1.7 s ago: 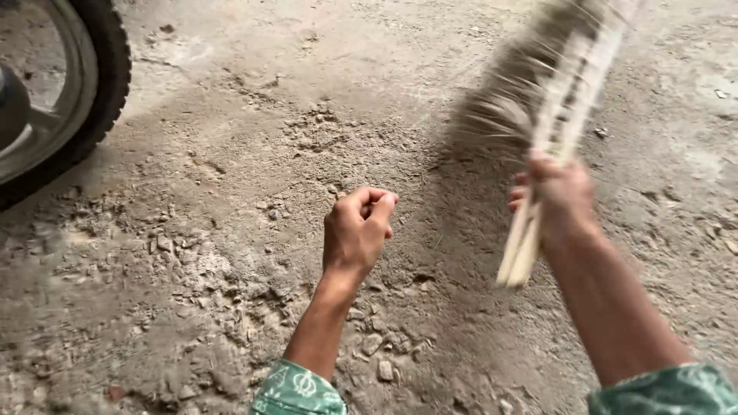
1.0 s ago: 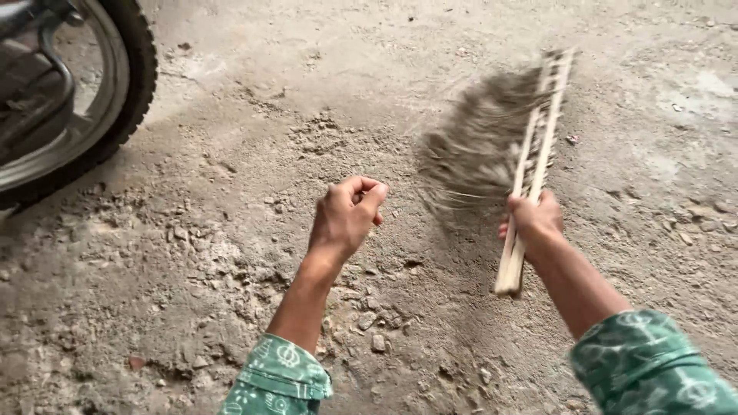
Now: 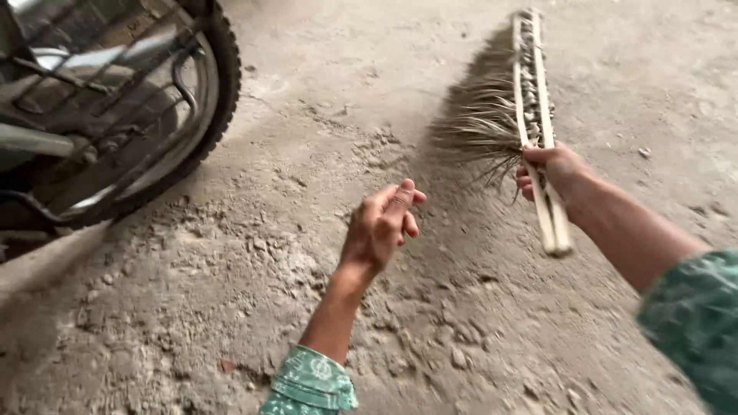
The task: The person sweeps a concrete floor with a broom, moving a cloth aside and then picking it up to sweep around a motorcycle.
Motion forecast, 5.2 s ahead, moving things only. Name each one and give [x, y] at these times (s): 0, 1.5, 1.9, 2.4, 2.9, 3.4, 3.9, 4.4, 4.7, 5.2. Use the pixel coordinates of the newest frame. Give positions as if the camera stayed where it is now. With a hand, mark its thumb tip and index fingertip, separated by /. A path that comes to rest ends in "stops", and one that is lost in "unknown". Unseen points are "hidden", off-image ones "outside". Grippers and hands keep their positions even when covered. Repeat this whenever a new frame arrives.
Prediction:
straw hand broom with wooden handle: [519, 115] [431, 122] [378, 70] [311, 139] [242, 119] [359, 77] [299, 99] [234, 56] [317, 61] [255, 65]
left hand: [412, 181]/[423, 202] [359, 217]/[355, 215] [333, 191]/[326, 166] [317, 222]/[311, 234] [288, 184]/[273, 193] [333, 167]/[321, 183] [337, 159]/[336, 172] [285, 121]/[283, 139] [329, 124]/[322, 139] [296, 109]/[297, 129]
right hand: [527, 151]/[523, 161] [412, 176]/[421, 181] [344, 138]/[357, 142] [374, 161]/[362, 177] [401, 142]/[391, 158] [379, 126]/[375, 136] [377, 99]/[379, 121] [375, 81]/[387, 104] [372, 68]/[381, 88] [363, 69]/[371, 80]

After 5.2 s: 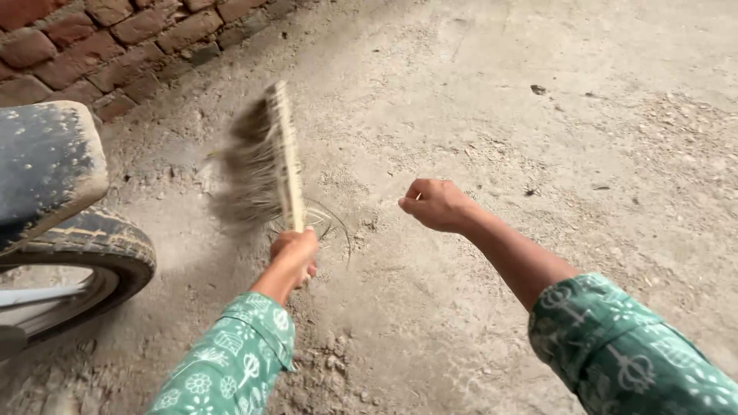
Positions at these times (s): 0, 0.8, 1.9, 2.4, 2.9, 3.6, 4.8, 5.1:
straw hand broom with wooden handle: [271, 167] [310, 128] [337, 69] [379, 89] [331, 59] [321, 49] [500, 137] [554, 91]
left hand: [309, 228]/[308, 248] [335, 189]/[332, 203] [325, 130]/[316, 135] [354, 157]/[345, 159] [353, 118]/[347, 118] [336, 113]/[333, 116] [464, 239]/[453, 231] [476, 191]/[474, 202]
right hand: [403, 203]/[414, 209] [417, 197]/[425, 202] [461, 217]/[448, 173] [476, 195]/[453, 175] [447, 197]/[452, 171] [447, 211]/[461, 152] [548, 131]/[564, 150] [572, 80]/[580, 92]

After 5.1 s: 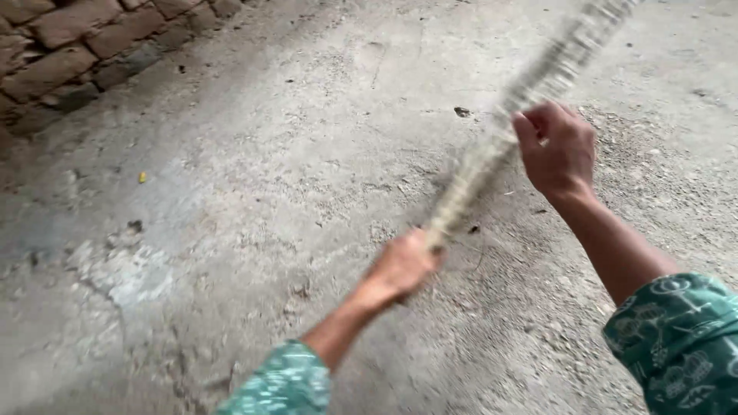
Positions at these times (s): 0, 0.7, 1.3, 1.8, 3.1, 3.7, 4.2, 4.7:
straw hand broom with wooden handle: [507, 133] [585, 202] [508, 167] [382, 199] [577, 196] [403, 193] [560, 114] [392, 130]
left hand: [441, 245]/[438, 255] [525, 327]/[531, 325] [505, 323]/[489, 317] [422, 191]/[419, 222] [443, 212]/[433, 224] [473, 202]/[472, 214] [498, 261]/[478, 217] [395, 214]/[378, 209]
right hand: [519, 117]/[527, 128] [532, 138]/[545, 161] [498, 185]/[520, 226] [465, 241]/[464, 233] [575, 219]/[580, 243] [446, 251]/[451, 253] [543, 135]/[555, 146] [520, 174]/[516, 181]

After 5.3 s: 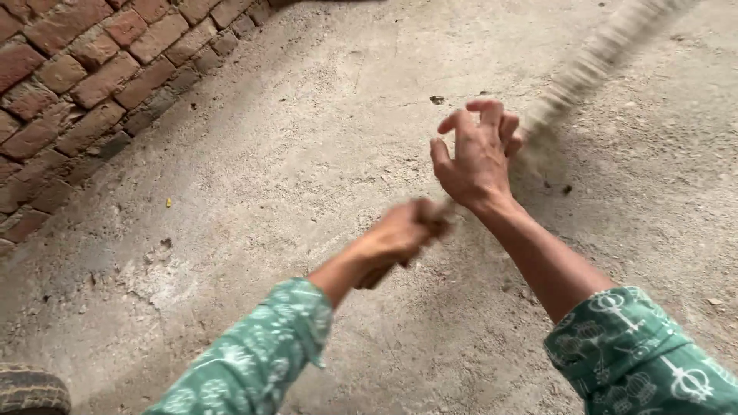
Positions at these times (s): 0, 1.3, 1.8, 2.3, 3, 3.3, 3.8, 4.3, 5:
straw hand broom with wooden handle: [542, 115] [366, 153] [429, 121] [382, 126] [449, 95] [435, 174] [596, 166] [548, 241] [621, 238]
left hand: [453, 221]/[437, 239] [392, 219]/[376, 224] [409, 191]/[399, 197] [404, 189]/[393, 186] [453, 220]/[436, 212] [462, 238]/[442, 246] [427, 224]/[422, 227] [502, 288]/[488, 282] [569, 328]/[553, 322]
right hand: [436, 147]/[446, 135] [491, 272]/[499, 225] [492, 269]/[496, 221] [509, 274]/[500, 225] [454, 159]/[443, 183] [487, 241]/[499, 249] [609, 220]/[621, 241] [649, 300]/[675, 310] outside

